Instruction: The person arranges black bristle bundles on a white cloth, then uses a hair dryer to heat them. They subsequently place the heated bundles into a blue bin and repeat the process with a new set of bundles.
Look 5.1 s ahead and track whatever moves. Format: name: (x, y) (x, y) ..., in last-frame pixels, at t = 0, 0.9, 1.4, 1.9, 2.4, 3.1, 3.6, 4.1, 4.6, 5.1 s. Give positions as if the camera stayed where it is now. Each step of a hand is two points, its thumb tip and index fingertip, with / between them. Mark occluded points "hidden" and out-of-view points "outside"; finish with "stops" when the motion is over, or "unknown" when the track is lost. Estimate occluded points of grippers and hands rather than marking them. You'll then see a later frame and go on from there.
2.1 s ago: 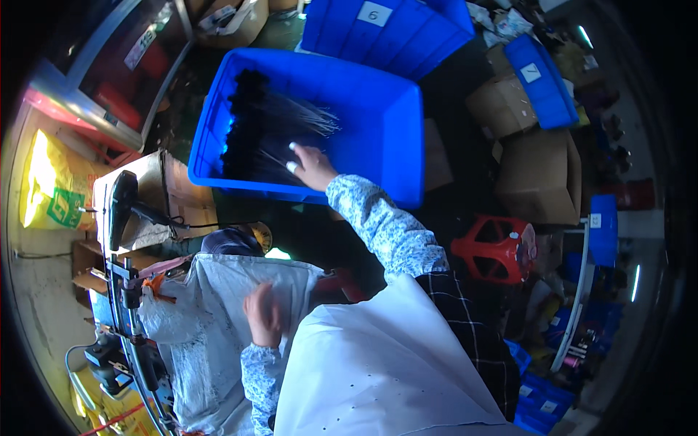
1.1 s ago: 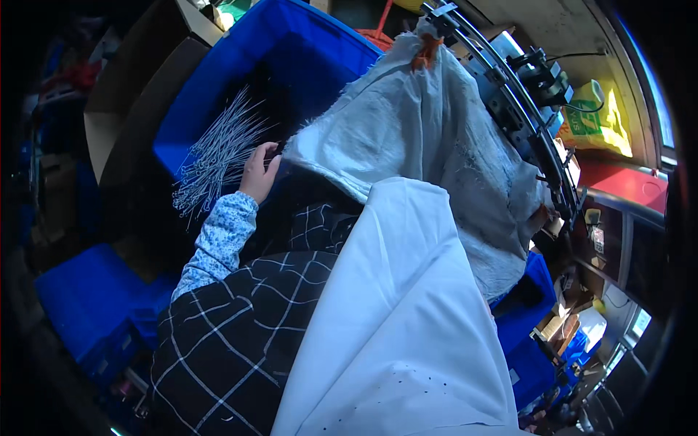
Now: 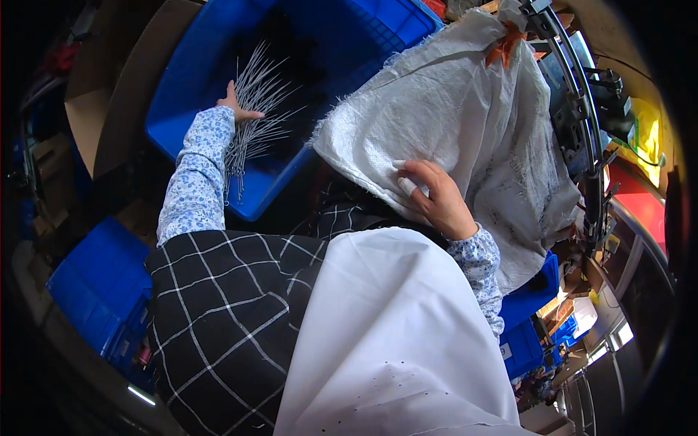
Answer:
bundle of black bristle brushes with wire stems: (270, 93) (261, 96) (272, 95) (293, 92) (297, 85) (302, 83) (412, 54) (394, 127) (419, 130) (420, 148)
left hand: (258, 118)/(227, 85) (254, 115)/(247, 106) (286, 120)/(269, 108) (300, 105)/(306, 111) (271, 89)/(270, 75) (238, 108)/(237, 107) (254, 72)/(254, 69) (333, 30)/(371, 40) (298, 83)/(307, 89) (287, 90)/(300, 102)
right hand: (418, 190)/(406, 168) (282, 126)/(294, 145) (288, 100)/(268, 117) (295, 106)/(284, 120) (294, 100)/(286, 109) (320, 103)/(310, 119) (466, 179)/(461, 129) (467, 173)/(483, 153) (461, 181)/(485, 143) (446, 192)/(485, 162)

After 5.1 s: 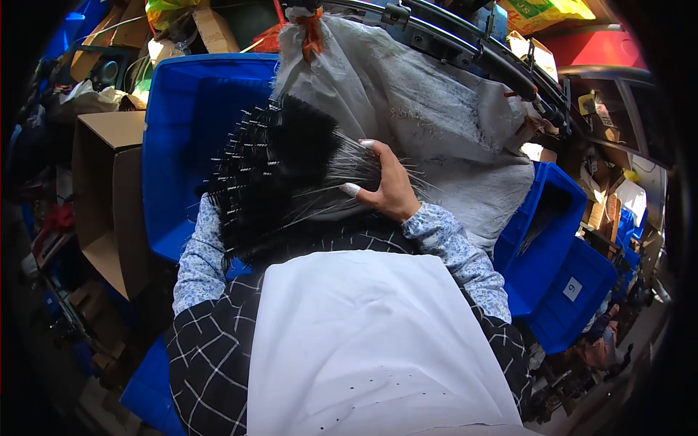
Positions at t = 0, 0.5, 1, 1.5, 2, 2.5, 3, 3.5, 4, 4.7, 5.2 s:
bundle of black bristle brushes with wire stems: (300, 169) (300, 161) (306, 138) (294, 139) (297, 149) (307, 151) (298, 152) (303, 154) (309, 152) (304, 155) (302, 131)
left hand: (215, 181)/(230, 184) (234, 107)/(250, 111) (225, 106)/(239, 105) (226, 181)/(235, 176) (236, 166)/(244, 154) (255, 157)/(261, 147) (209, 155)/(218, 154) (193, 208)/(183, 200) (208, 216)/(205, 215) (229, 236)/(208, 226) (215, 175)/(219, 167)
right hand: (348, 187)/(367, 138) (357, 183)/(362, 133) (351, 155)/(377, 107) (321, 130)/(335, 71) (335, 149)/(349, 89) (346, 153)/(366, 96) (340, 144)/(356, 87) (336, 128)/(352, 79) (354, 114)/(374, 82) (348, 112)/(365, 82) (351, 116)/(363, 91)

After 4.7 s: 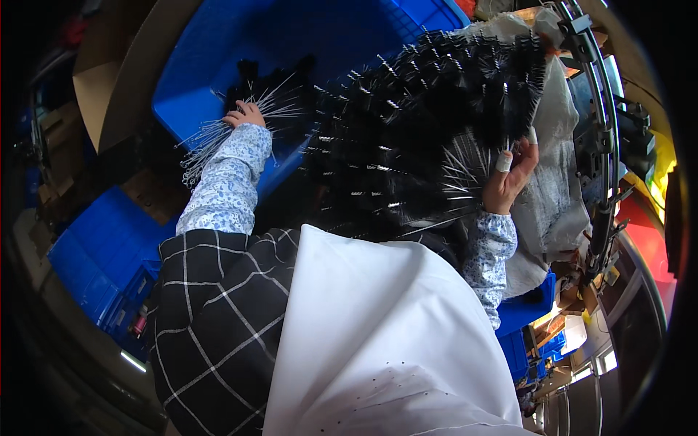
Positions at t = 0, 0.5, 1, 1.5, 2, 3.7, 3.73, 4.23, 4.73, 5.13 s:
bundle of black bristle brushes with wire stems: (431, 136) (442, 111) (435, 124) stops
black hair dryer: hidden hidden (591, 241) (578, 260) (555, 341) (573, 279) (573, 279) (566, 272) (577, 259) (586, 258)
left hand: (264, 126)/(247, 104) (296, 60)/(302, 53) outside (515, 75)/(508, 72) (491, 195)/(507, 166) (486, 40)/(498, 13) (484, 42)/(485, 9) (471, 45)/(467, 23) (515, 36)/(502, 46) (538, 79)/(534, 65)
right hand: (506, 151)/(531, 136) (501, 152)/(526, 143) (572, 235)/(577, 249) (557, 260)/(559, 265) (534, 338)/(540, 340) (544, 284)/(558, 286) (544, 285)/(557, 286) (538, 283)/(551, 284) (545, 274)/(554, 271) (554, 275)/(565, 271)

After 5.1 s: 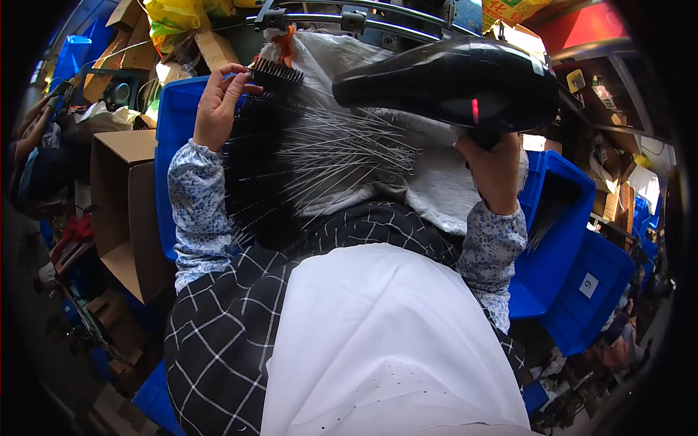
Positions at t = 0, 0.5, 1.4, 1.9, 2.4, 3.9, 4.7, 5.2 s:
black hair dryer: (464, 85) (457, 82) (472, 61) (467, 93) (456, 105) (457, 133) (461, 113) (453, 108)
left hand: (244, 76)/(249, 70) (258, 93)/(256, 98) (264, 52)/(265, 63) (235, 97)/(234, 98) (230, 130)/(224, 127) (246, 175)/(238, 174) (269, 177)/(268, 159) (253, 183)/(251, 174)
right hand: (460, 136)/(468, 119) (457, 133)/(467, 114) (463, 108)/(474, 93) (466, 146)/(472, 129) (445, 164)/(453, 143) (450, 183)/(457, 162) (467, 154)/(470, 139) (454, 156)/(460, 139)

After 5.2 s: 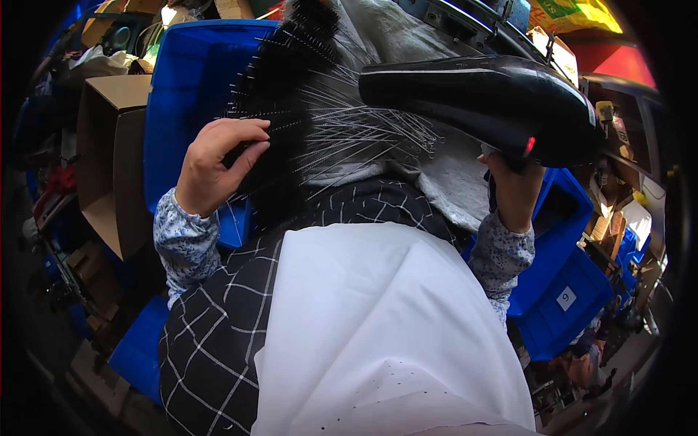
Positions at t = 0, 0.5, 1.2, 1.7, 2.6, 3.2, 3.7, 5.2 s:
bundle of black bristle brushes with wire stems: (305, 120) (305, 116) (310, 118) (307, 115) (320, 119) (312, 112) (311, 114) (298, 119)
black hair dryer: (496, 102) (511, 88) (485, 71) (507, 90) (487, 77) (505, 84) (504, 87) (502, 118)
left hand: (260, 142)/(259, 131) (293, 24)/(293, 28) (290, 154)/(295, 125) (282, 51)/(282, 48) (281, 152)/(294, 119) (272, 61)/(281, 59) (251, 35)/(246, 29) (246, 122)/(239, 64)
right hand: (487, 152)/(496, 135) (505, 134)/(507, 124) (481, 122)/(489, 111) (490, 133)/(500, 124) (481, 126)/(487, 117) (499, 129)/(503, 127) (493, 132)/(503, 122) (483, 161)/(506, 141)

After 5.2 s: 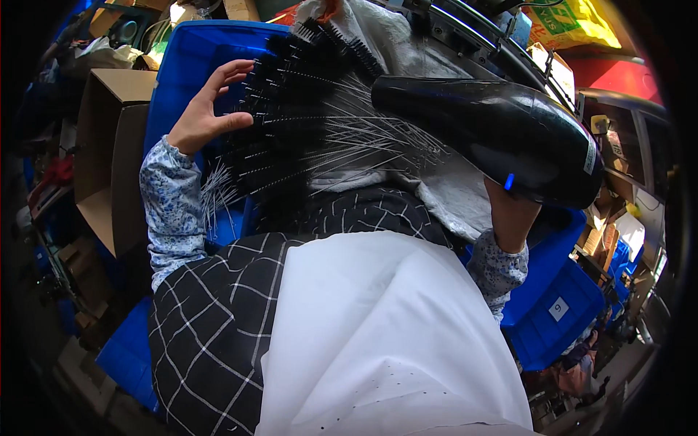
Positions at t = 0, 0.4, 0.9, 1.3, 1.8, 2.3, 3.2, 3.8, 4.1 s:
black hair dryer: (502, 131) (499, 146) (480, 146) (484, 136) (481, 142) (485, 113) (483, 122) (493, 165) (482, 185)
left hand: (256, 122)/(251, 64) (297, 63)/(303, 35) (253, 144)/(254, 117) (251, 193)/(262, 182) (275, 88)/(273, 68) (297, 51)/(299, 37) (267, 130)/(265, 118) (264, 147)/(289, 135) (261, 96)/(271, 73)
right hand: (483, 171)/(505, 152) (476, 182)/(499, 163) (463, 184)/(479, 166) (463, 179)/(481, 159) (468, 182)/(486, 162) (466, 157)/(489, 134) (468, 162)/(487, 146) (481, 202)/(494, 186) (471, 222)/(484, 205)

